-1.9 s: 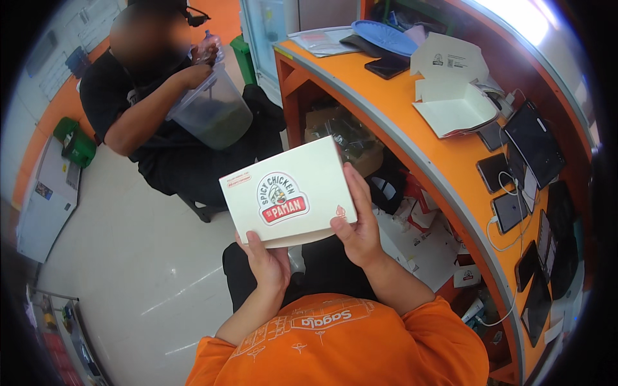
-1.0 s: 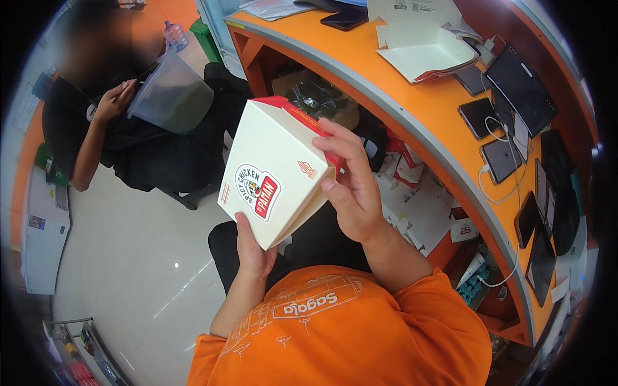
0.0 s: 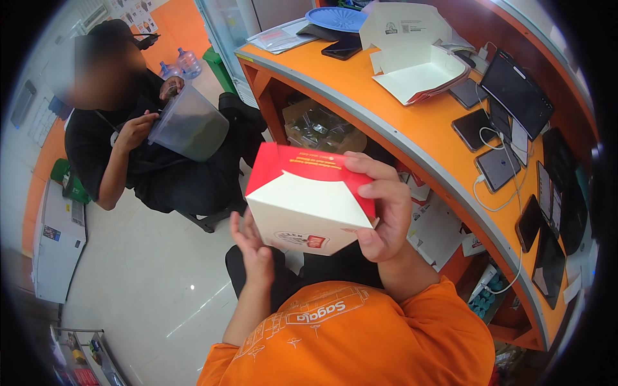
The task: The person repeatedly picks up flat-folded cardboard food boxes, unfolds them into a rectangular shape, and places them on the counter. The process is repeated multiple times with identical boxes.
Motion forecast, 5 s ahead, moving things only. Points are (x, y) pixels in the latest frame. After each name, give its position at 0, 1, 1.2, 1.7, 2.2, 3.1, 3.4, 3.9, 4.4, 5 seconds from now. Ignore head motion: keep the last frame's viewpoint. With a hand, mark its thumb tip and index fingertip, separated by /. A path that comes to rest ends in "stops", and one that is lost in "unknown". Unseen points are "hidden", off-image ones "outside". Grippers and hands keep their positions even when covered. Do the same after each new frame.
red and white cardboard food box: (309, 198) (273, 237) (274, 236) (287, 224) (251, 222) (392, 206) (387, 204) hidden hidden hidden
left hand: (268, 253)/(235, 211) (296, 274)/(227, 248) (290, 279)/(233, 248) (287, 256)/(234, 229) (214, 216)/(219, 208) (281, 247)/(288, 245) (281, 246)/(288, 244) (284, 245)/(291, 244) (286, 250)/(289, 248) (287, 248)/(290, 249)
right hand: (353, 233)/(359, 188) (314, 244)/(322, 220) (317, 244)/(327, 217) (317, 220)/(302, 184) (291, 237)/(281, 209) (411, 204)/(410, 211) (403, 199)/(405, 207) (374, 172)/(377, 172) (385, 57)/(379, 37) (405, 26)/(394, 9)

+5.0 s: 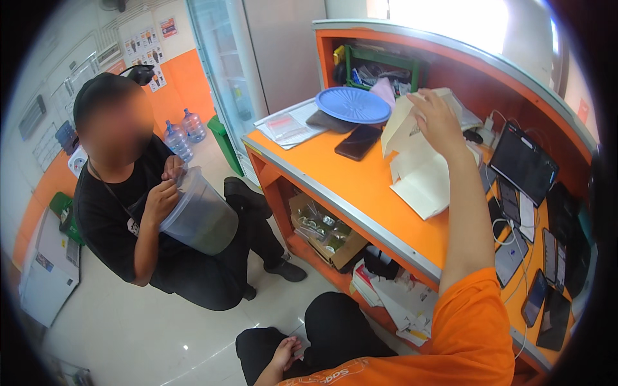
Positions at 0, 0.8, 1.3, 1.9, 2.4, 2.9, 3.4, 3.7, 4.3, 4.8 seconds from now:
red and white cardboard food box: (423, 154) (432, 146) (427, 145) (432, 156) (246, 364) (257, 339) (285, 325) (290, 338) (299, 339) (296, 333)
left hand: (294, 339)/(296, 339) (290, 342)/(291, 341) (291, 344)/(292, 341) (291, 342)/(291, 340) (218, 381)/(230, 334) (237, 358)/(224, 340) (275, 363)/(249, 352) (300, 375)/(295, 365) (314, 359)/(313, 359) (326, 348)/(328, 348)
right hand: (420, 118)/(411, 98) (439, 96)/(438, 96) (443, 81)/(443, 82) (475, 67)/(477, 67) (262, 316)/(239, 317) (236, 367)/(200, 344) (302, 372)/(301, 363) (319, 370)/(315, 358) (342, 349)/(345, 341) (341, 339)/(342, 335)

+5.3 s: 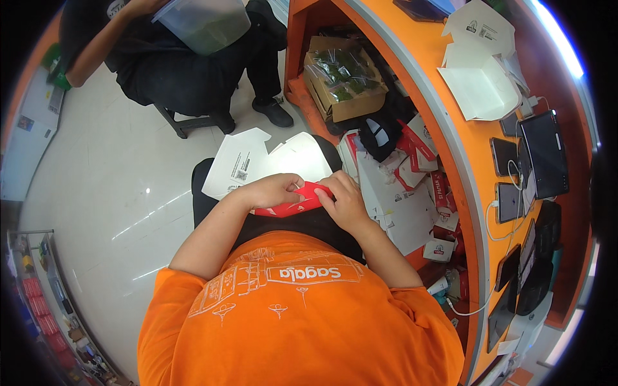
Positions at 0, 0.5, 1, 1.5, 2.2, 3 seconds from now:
red and white cardboard food box: (268, 166) (274, 152) (268, 155) (265, 163) (271, 155) (267, 118)
left hand: (300, 199)/(303, 194) (288, 193)/(301, 190) (289, 190)/(302, 188) (288, 185)/(303, 179) (286, 168)/(304, 157) (238, 165)/(231, 145)
right hand: (318, 191)/(322, 185) (313, 197)/(314, 194) (310, 196)/(309, 193) (310, 190)/(308, 184) (304, 205)/(298, 175) (325, 177)/(329, 158)

